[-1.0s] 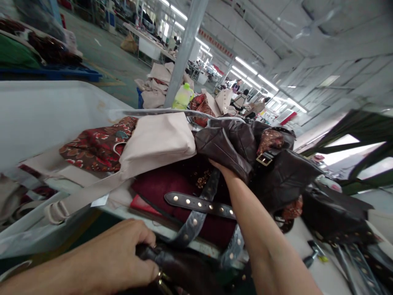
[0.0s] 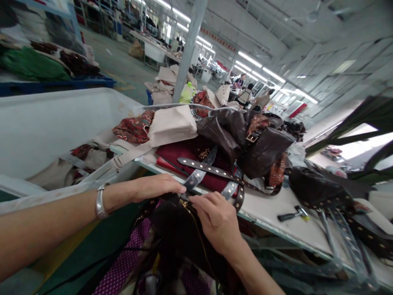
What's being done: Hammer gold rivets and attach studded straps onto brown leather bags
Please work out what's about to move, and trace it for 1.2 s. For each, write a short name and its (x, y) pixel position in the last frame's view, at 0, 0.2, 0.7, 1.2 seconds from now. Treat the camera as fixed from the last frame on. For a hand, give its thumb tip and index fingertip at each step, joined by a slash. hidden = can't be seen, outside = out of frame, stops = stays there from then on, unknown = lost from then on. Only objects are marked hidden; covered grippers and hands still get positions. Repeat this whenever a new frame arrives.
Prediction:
dark brown leather bag with patterned lining: (183, 234) (177, 238) (174, 232) (183, 206)
left hand: (185, 189)/(176, 198) (187, 197)/(170, 200) (179, 199)/(172, 200) (186, 165)/(174, 164)
right hand: (198, 203)/(190, 199) (194, 208)/(186, 205) (195, 208)/(191, 211) (201, 200)/(206, 202)

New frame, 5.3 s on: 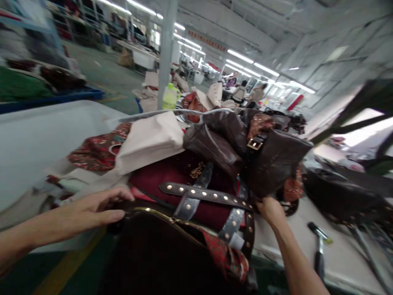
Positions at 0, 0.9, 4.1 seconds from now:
dark brown leather bag with patterned lining: (172, 254) outside hidden
left hand: (126, 208)/(131, 207) outside unknown
right hand: (254, 200)/(257, 202) outside unknown

